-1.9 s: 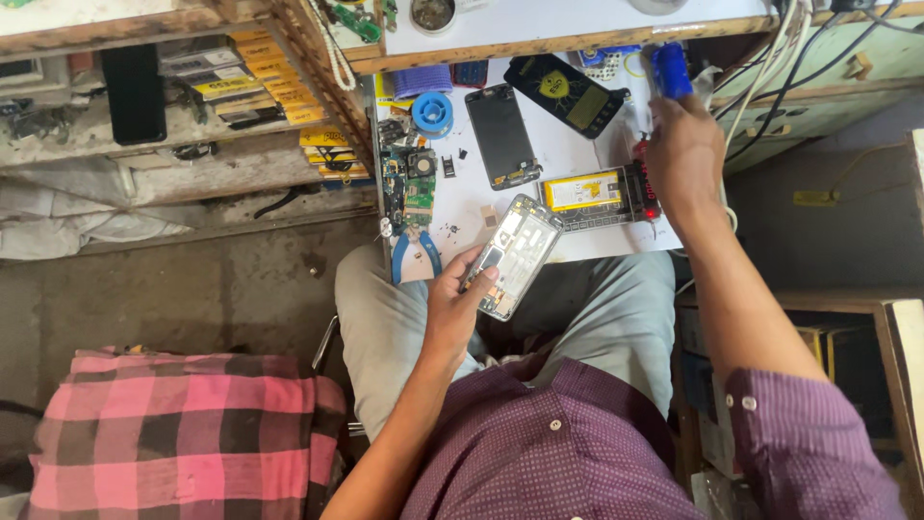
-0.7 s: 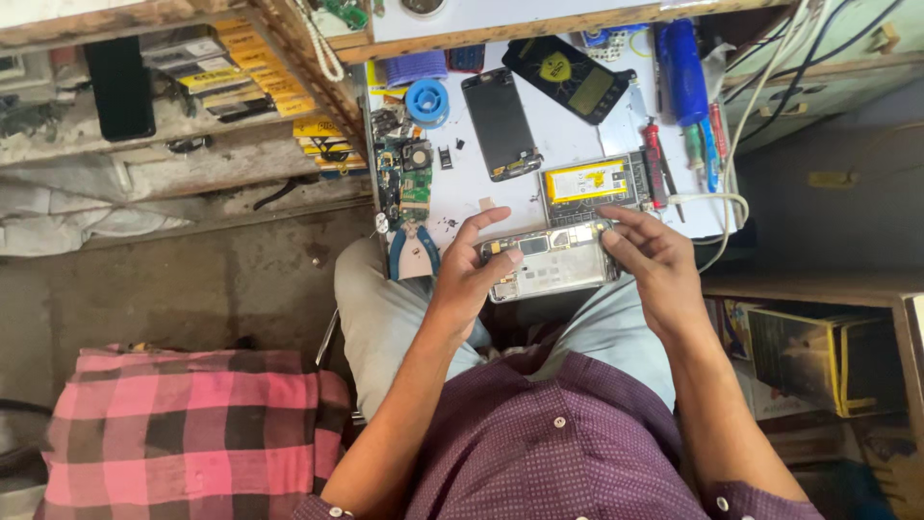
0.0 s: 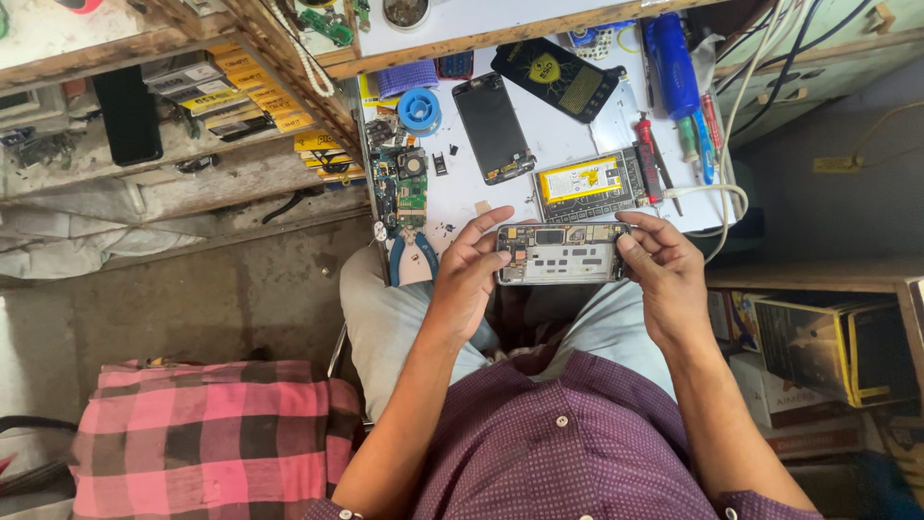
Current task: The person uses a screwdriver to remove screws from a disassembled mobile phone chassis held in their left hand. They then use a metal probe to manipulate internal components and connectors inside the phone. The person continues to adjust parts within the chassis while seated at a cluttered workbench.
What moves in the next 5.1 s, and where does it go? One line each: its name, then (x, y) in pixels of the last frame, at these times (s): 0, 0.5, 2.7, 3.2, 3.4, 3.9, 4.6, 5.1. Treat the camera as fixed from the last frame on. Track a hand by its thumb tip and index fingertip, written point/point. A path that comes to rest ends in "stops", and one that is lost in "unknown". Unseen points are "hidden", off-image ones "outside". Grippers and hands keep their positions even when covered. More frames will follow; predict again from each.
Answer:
open silver phone chassis: (562, 253) (559, 250) (487, 251) (487, 255) (493, 255) (493, 256) (474, 246) (451, 204)
blue and white toothbrush: (703, 142) (703, 142) (703, 142) (703, 142) (703, 142) (694, 122) (679, 91) (719, 197)
left hand: (506, 258)/(513, 212) (505, 254)/(515, 212) (463, 271)/(445, 238) (464, 278)/(445, 249) (468, 279)/(450, 245) (470, 281)/(453, 247) (453, 273)/(434, 241) (438, 232)/(413, 213)
right hand: (622, 242)/(621, 216) (621, 240)/(620, 213) outside (753, 133)/(764, 147) (716, 150)/(721, 138) (696, 107)/(702, 54) (691, 127)/(699, 85) (690, 200)/(693, 184)

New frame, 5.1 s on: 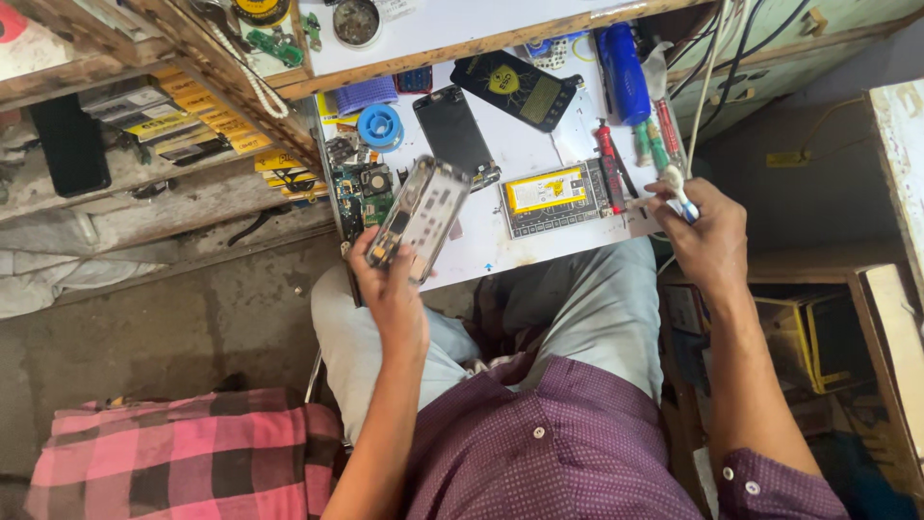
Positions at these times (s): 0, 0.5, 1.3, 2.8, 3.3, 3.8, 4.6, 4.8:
open silver phone chassis: (419, 218) (450, 185) stops
blue and white toothbrush: (679, 199) (570, 275) (599, 291) (554, 285) (556, 285) (577, 284) (666, 211) (663, 211)
left hand: (406, 247)/(380, 228) (470, 226)/(424, 188) (486, 247)/(425, 192) (480, 244)/(449, 211) (492, 233)/(480, 208) (503, 238)/(496, 204) (548, 243)/(542, 170) (546, 243)/(541, 168)
right hand: (652, 203)/(654, 188) (592, 267)/(553, 239) (590, 263)/(583, 240) (558, 270)/(523, 236) (556, 274)/(521, 235) (595, 277)/(561, 232) (630, 219)/(639, 201) (631, 219)/(634, 199)

